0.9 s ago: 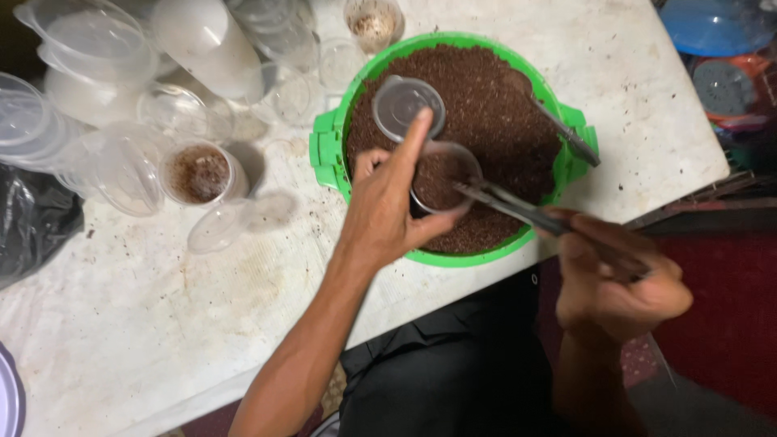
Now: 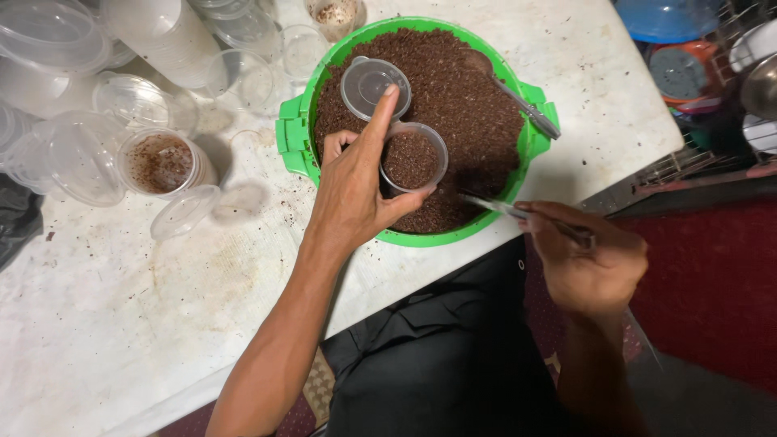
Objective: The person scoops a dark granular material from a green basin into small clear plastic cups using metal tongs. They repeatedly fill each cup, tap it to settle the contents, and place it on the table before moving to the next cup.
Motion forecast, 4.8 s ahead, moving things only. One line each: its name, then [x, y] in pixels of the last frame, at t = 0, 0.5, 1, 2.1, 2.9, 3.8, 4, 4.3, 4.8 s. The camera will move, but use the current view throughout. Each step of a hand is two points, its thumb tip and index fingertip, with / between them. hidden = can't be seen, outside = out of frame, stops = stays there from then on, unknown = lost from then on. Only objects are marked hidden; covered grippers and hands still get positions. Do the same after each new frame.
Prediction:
small clear plastic cup with hinged lid: [413, 159] [426, 172] [425, 170] [403, 157] [331, 124] [304, 107] stops
long metal tongs: [524, 216] [519, 201] [523, 219] [514, 190] [494, 156] [400, 177] [382, 187] [384, 192] [399, 165]
left hand: [433, 189]/[390, 93] [453, 204]/[401, 97] [448, 200]/[396, 98] [423, 188]/[371, 91] [369, 149]/[277, 58] [346, 130]/[240, 42] stops
right hand: [533, 210]/[537, 202] [545, 199]/[543, 189] [544, 221]/[547, 208] [539, 186]/[541, 187] [524, 158]/[546, 151] [408, 183]/[412, 169] [386, 197]/[385, 181] [390, 203]/[387, 188] [406, 166]/[405, 159]

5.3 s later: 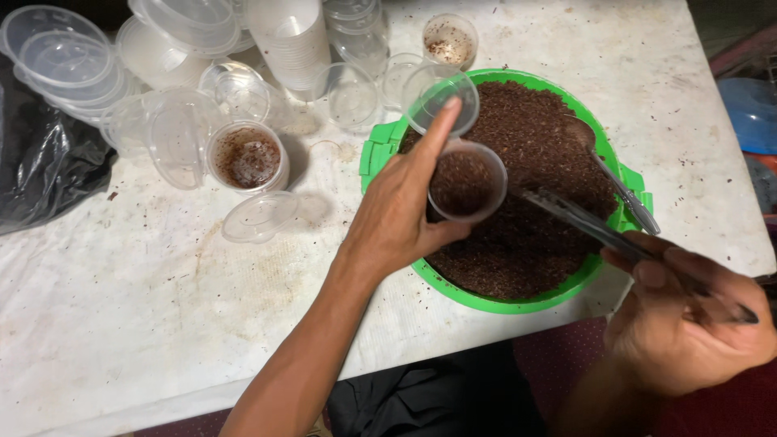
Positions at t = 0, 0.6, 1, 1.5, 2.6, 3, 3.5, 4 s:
small clear plastic cup with hinged lid: [465, 182] [482, 199] [483, 198] [480, 195] [447, 166] [467, 182] [476, 192] [488, 204]
long metal tongs: [631, 252] [580, 251] [558, 264] [560, 273] [580, 271] [557, 262] [635, 274] [598, 277]
left hand: [473, 230]/[445, 105] [483, 243]/[470, 124] [488, 239]/[473, 122] [483, 242]/[466, 120] [464, 200]/[425, 90] [478, 217]/[453, 106] [487, 227]/[463, 118] [491, 236]/[487, 133]
right hand: [651, 256]/[672, 259] [589, 255]/[602, 254] [557, 266]/[575, 264] [561, 274]/[582, 275] [583, 270]/[599, 264] [561, 262]/[569, 257] [643, 275]/[661, 272] [599, 270]/[612, 274]

